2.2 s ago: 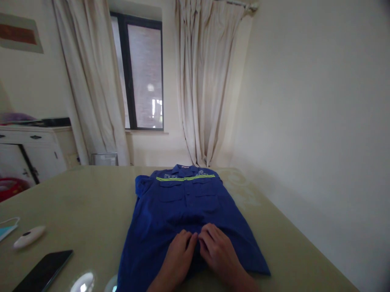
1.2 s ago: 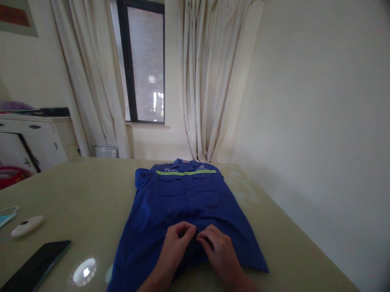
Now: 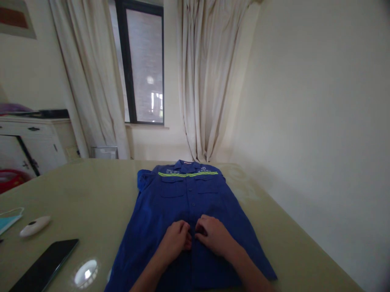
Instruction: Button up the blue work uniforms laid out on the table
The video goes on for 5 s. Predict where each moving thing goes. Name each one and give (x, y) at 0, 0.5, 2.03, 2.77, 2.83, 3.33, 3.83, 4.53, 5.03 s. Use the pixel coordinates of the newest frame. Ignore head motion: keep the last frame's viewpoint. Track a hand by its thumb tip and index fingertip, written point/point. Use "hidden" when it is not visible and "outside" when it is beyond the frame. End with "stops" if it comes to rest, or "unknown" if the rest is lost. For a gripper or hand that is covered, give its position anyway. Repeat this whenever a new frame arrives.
blue short-sleeved work shirt with reflective chest stripe: (190, 214) (190, 213) (190, 229) (191, 227) (191, 227) (191, 229) stops
left hand: (193, 224)/(193, 234) (196, 218)/(196, 224) (194, 227)/(193, 239) (193, 214)/(188, 211) (193, 214)/(188, 211) (196, 216)/(193, 210) (190, 228)/(196, 226) (193, 202)/(192, 205) (196, 199)/(193, 206)
right hand: (199, 234)/(198, 233) (197, 227)/(195, 230) (198, 237)/(195, 231) (197, 221)/(195, 226) (197, 220)/(195, 225) (196, 223)/(195, 228) (200, 224)/(190, 217) (196, 205)/(194, 210) (196, 206)/(192, 209)

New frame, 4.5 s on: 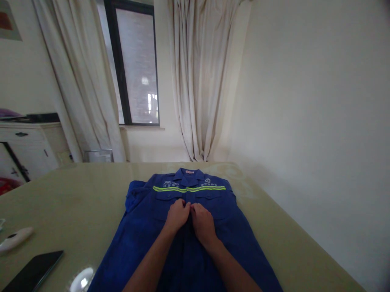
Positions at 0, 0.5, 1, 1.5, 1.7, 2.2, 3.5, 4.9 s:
left hand: (188, 204)/(188, 208) (192, 200)/(189, 208) (186, 206)/(192, 206) (185, 193)/(188, 197) (187, 190)/(189, 192) (186, 190)/(188, 191) (157, 186)/(156, 183) (134, 186)/(134, 174)
right hand: (192, 208)/(189, 212) (191, 208)/(187, 211) (193, 200)/(192, 197) (191, 194)/(189, 196) (192, 192)/(190, 194) (190, 193)/(189, 194) (195, 191)/(192, 187) (193, 192)/(190, 192)

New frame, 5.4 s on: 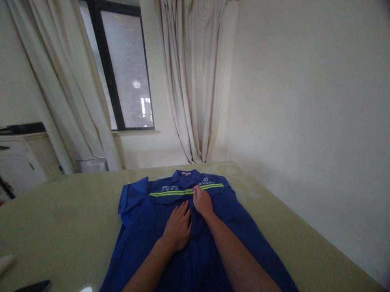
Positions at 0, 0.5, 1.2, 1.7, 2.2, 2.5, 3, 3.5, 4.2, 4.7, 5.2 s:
blue short-sleeved work shirt with reflective chest stripe: (190, 236) (187, 226) (185, 230) (185, 230) (187, 236) (185, 247) (190, 252) (202, 267) (194, 284) (158, 249) (67, 224)
blue work jacket with short reflective patches: hidden hidden hidden hidden hidden hidden (102, 275) (102, 275) (102, 275) (102, 275) (173, 218)
left hand: (192, 220)/(193, 208) (186, 209)/(187, 197) (170, 226)/(178, 214) (176, 241)/(180, 226) (184, 252)/(186, 236) (183, 260)/(190, 255) (175, 229)/(177, 231) outside/(183, 289) (144, 182)/(148, 187) (149, 194)/(147, 199) (83, 215)/(68, 227)
right hand: (195, 190)/(193, 191) (190, 211)/(185, 203) outside/(174, 260) (206, 276)/(190, 250) unknown

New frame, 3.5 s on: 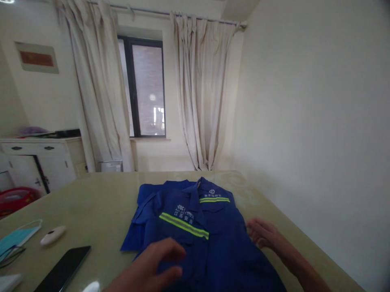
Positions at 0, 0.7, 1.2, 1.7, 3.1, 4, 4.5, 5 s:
blue short-sleeved work shirt with reflective chest stripe: (201, 247) (194, 241) (171, 224) (103, 208) (107, 205) stops
blue work jacket with short reflective patches: (141, 217) (141, 217) (141, 217) (179, 216) (208, 226) (192, 213) (187, 200) (188, 228)
left hand: (185, 273)/(187, 258) (161, 179)/(163, 184) (164, 189)/(161, 194) (111, 204)/(100, 212) (181, 205)/(176, 193) (170, 200)/(165, 198) (156, 175)/(157, 176) (144, 216)/(147, 230)
right hand: (249, 223)/(247, 228) (221, 182)/(219, 184) (176, 154)/(175, 156) (197, 233)/(195, 216) (234, 204)/(234, 203) (224, 191)/(223, 190) (216, 181)/(218, 183) (264, 202)/(247, 210)

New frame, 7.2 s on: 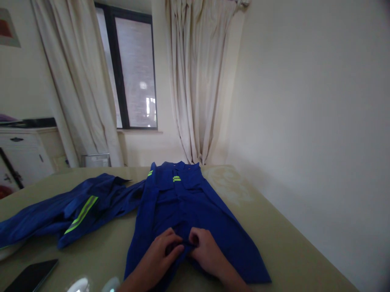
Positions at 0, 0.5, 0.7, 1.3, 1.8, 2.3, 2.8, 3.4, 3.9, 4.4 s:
left hand: (183, 246)/(185, 245) (185, 252)/(184, 249) (188, 258)/(188, 240) (178, 247)/(185, 243) (175, 247)/(185, 244) (174, 246)/(186, 245) (174, 240)/(180, 236) (179, 238)/(183, 235) (179, 238)/(185, 236) (180, 241)/(184, 239)
right hand: (188, 253)/(189, 246) (187, 240)/(189, 254) (193, 228)/(192, 235) (186, 235)/(186, 248) (186, 235)/(187, 247) (186, 233)/(188, 247) (187, 243)/(187, 234) (186, 244)/(183, 241) (186, 243)/(180, 232) (186, 241)/(178, 236)

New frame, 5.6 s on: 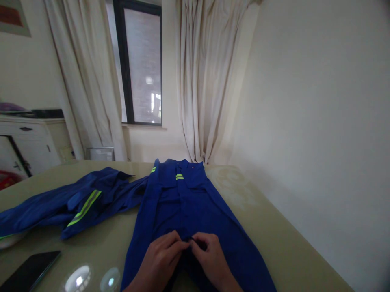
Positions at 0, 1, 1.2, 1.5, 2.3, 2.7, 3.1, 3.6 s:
left hand: (183, 247)/(190, 248) (183, 246)/(186, 247) (179, 250)/(184, 249) (178, 253)/(185, 257) (179, 241)/(182, 244) (180, 228)/(190, 227) (186, 237)/(192, 233) (187, 231)/(189, 237)
right hand: (189, 240)/(187, 249) (193, 247)/(187, 253) (194, 250)/(185, 255) (193, 250)/(186, 258) (205, 221)/(196, 234) (190, 244)/(189, 233) (195, 234)/(193, 228) (194, 237)/(192, 241)

